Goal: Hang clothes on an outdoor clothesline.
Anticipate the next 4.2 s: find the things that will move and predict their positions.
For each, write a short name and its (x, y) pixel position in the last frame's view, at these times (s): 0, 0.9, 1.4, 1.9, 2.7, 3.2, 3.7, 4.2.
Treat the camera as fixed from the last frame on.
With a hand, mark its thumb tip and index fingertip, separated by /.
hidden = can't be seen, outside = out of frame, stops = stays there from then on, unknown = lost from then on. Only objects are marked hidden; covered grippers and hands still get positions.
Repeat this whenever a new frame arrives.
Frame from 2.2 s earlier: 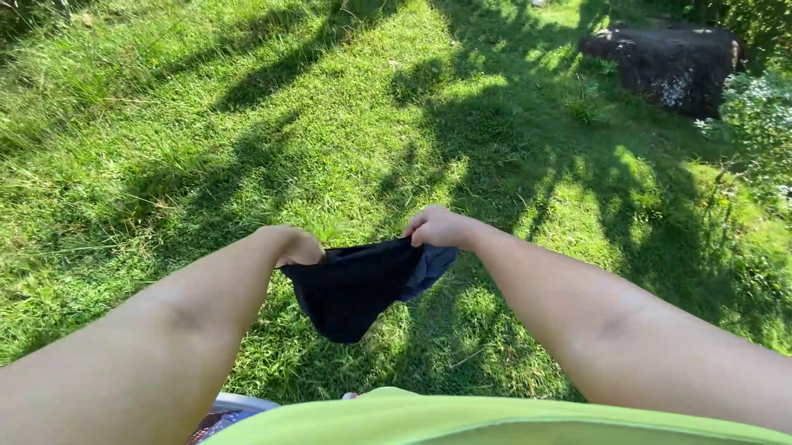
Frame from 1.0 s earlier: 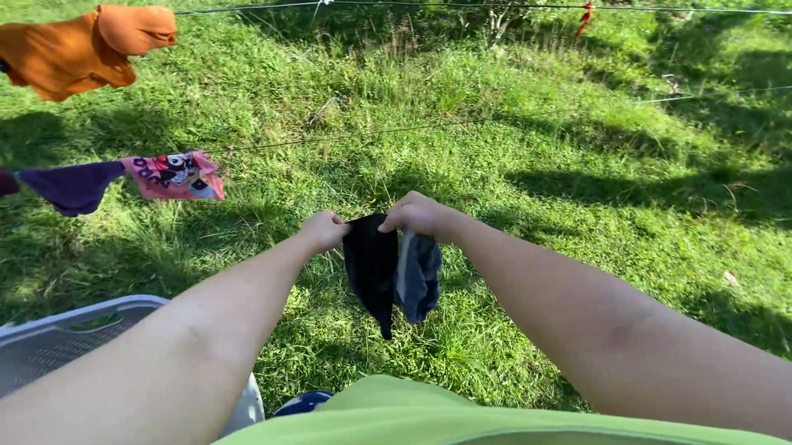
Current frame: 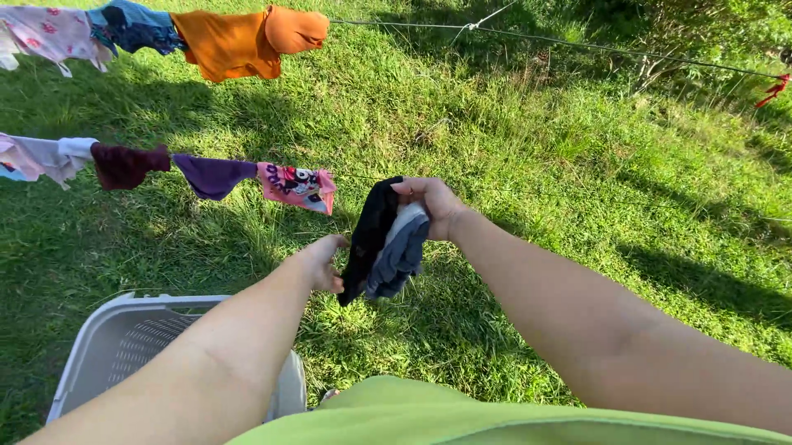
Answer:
black underwear: (369, 235) (368, 195) (373, 188) (377, 197) (366, 146) (312, 220) (294, 213) (327, 207)
blue-gray underwear with light waistband: (398, 252) (398, 221) (414, 220) (433, 233) (402, 256) (408, 222) (402, 233) (410, 226)
left hand: (349, 245)/(337, 260) (364, 213)/(357, 215) (342, 140)/(363, 152) (359, 142)/(363, 147) (323, 92)/(330, 94) (216, 217)/(220, 230) (203, 246)/(203, 236) (241, 209)/(239, 209)
right hand: (396, 186)/(398, 193) (391, 161)/(387, 154) (407, 177)/(393, 160) (415, 185)/(415, 190) (390, 228)/(394, 221) (385, 181)/(389, 183) (374, 180)/(359, 171) (409, 178)/(400, 170)

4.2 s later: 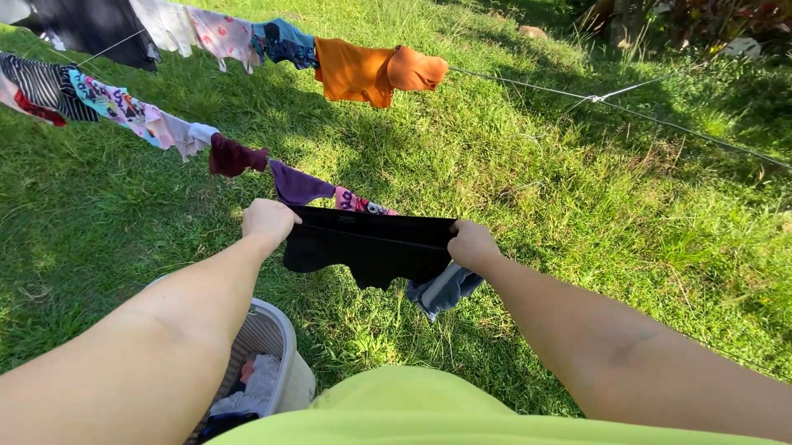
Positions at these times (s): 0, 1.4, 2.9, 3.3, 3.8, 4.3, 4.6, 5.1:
black underwear: (369, 244) (418, 261) (497, 271) (504, 253) (462, 275) (438, 262) (431, 262) (434, 254)
blue-gray underwear with light waistband: (443, 289) (492, 308) (528, 385) (481, 331) (523, 375) (483, 315) (488, 327) (477, 311)
left hand: (294, 220)/(293, 219) (339, 233)/(339, 230) (517, 228)/(516, 237) (522, 214)/(519, 225) (451, 201)/(451, 210) (392, 217)/(391, 226) (387, 206)/(386, 215) (397, 206)/(398, 213)
right hand: (458, 242)/(453, 230) (503, 267)/(513, 252) (506, 332)/(513, 322) (499, 305)/(492, 285) (510, 316)/(523, 315) (497, 285)/(511, 271) (489, 280)/(494, 276) (489, 286)/(491, 287)

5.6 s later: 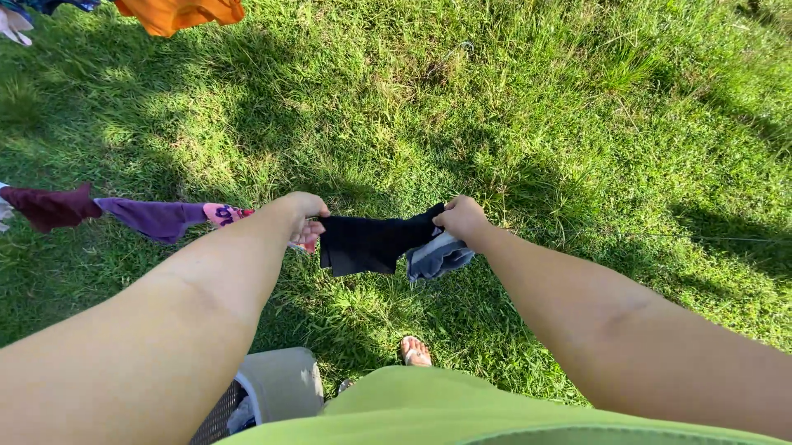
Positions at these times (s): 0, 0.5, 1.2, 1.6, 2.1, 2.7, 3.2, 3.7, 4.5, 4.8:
black underwear: (371, 241) (362, 247) (427, 203) stops
blue-gray underwear with light waistband: (438, 257) (445, 272) (457, 273) (458, 338) (502, 367) (491, 359) (476, 334) (478, 282) (478, 212) (488, 226)
left hand: (329, 212)/(320, 216) (308, 215)/(310, 214) (362, 250)/(356, 238) (445, 307)/(458, 277) (486, 355)/(495, 347) (482, 343)/(484, 334) (470, 319)/(469, 311) (472, 260)/(471, 254) (453, 218)/(440, 208) (427, 222)/(417, 212)
right hand: (435, 222)/(447, 211) (432, 235)/(428, 227) (469, 244)/(469, 230) (476, 286)/(472, 270) (514, 318)/(507, 307) (510, 312)/(502, 297) (494, 287)/(485, 276) (494, 238)/(486, 227) (502, 191)/(504, 190) (522, 216)/(529, 227)

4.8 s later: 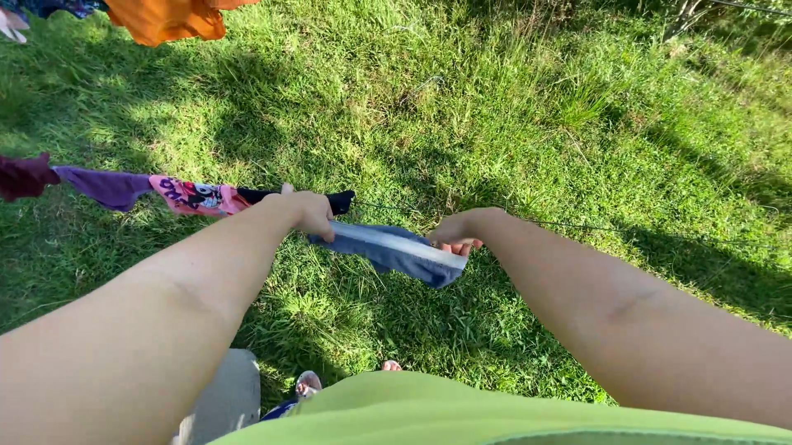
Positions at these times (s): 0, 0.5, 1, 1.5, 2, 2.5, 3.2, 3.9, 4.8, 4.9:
blue-gray underwear with light waistband: (394, 252) (384, 231) (414, 245) (398, 221) (397, 232) (397, 252) (385, 257) (372, 239) (387, 227) (388, 222)
left hand: (330, 244)/(326, 235) (334, 223)/(331, 219) (364, 302)/(361, 302) (334, 248)/(342, 225) (339, 228)/(353, 196) (346, 264)/(340, 255) (330, 227)/(326, 219) (329, 198)/(305, 192) (356, 191)/(379, 148) (352, 199)/(371, 149)
right hand: (425, 243)/(438, 255) (445, 255)/(445, 249) (439, 230)/(472, 199) (444, 249)/(458, 211) (439, 249)/(457, 231) (452, 263)/(460, 266) (450, 250)/(454, 246) (421, 248)/(420, 225) (434, 250)/(426, 241) (445, 250)/(437, 238)

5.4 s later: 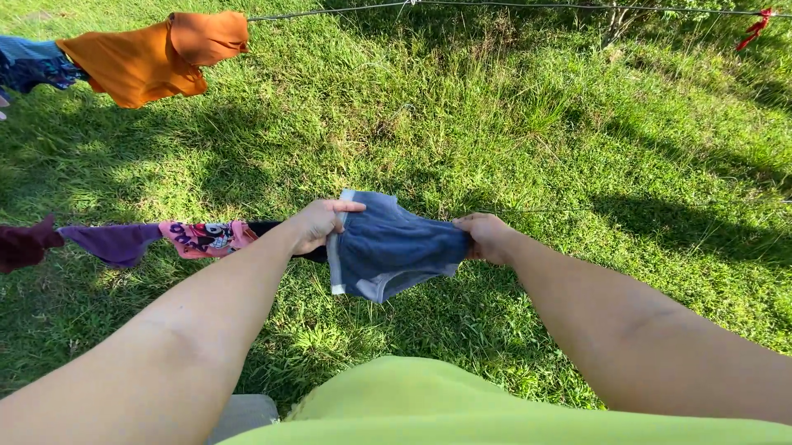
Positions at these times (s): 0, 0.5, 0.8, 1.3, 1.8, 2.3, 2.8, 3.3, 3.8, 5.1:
blue-gray underwear with light waistband: (394, 245) (389, 246) (385, 234) (385, 255) (392, 264) (394, 270) (394, 264) (388, 263) (391, 250) (391, 250)
left hand: (341, 229)/(364, 203) (341, 239)/(354, 208) (336, 241)/(344, 201) (332, 246)/(346, 215) (345, 247)/(352, 240) (343, 261)/(344, 252) (335, 275)/(354, 244) (329, 271)/(345, 249) (325, 251)/(343, 218) (288, 265)/(286, 208)
right hand: (456, 223)/(453, 225) (453, 245)/(455, 245) (452, 223)/(449, 226) (455, 238)/(453, 246) (452, 240)/(450, 240) (453, 258)/(453, 255) (454, 266)/(449, 249) (458, 270)/(443, 237) (466, 259)/(449, 234) (441, 250)/(423, 231)

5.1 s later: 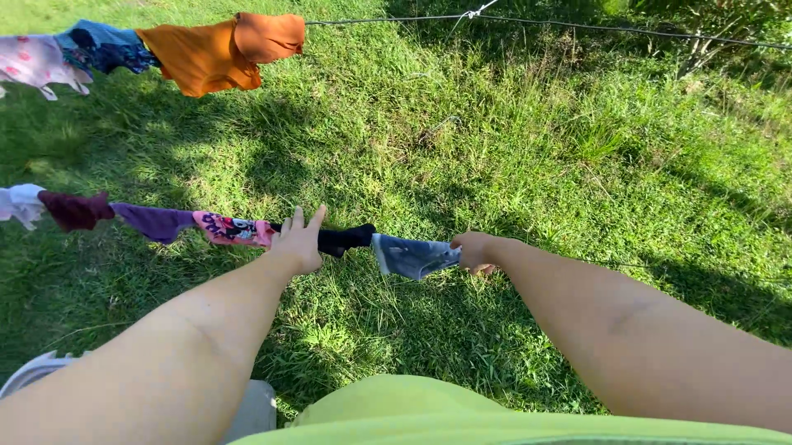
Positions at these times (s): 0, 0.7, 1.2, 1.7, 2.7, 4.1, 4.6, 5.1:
gray plastic laundry basket: (161, 402) (161, 402) (161, 402) (161, 402) (161, 402) outside outside outside
left hand: (316, 260)/(323, 207) (234, 367)/(208, 307) (178, 406)/(136, 349) outside outside outside outside outside
right hand: (467, 268)/(451, 247) (399, 264)/(377, 251) (332, 269)/(304, 236) (246, 318)/(221, 282) outside/(86, 413) outside outside outside

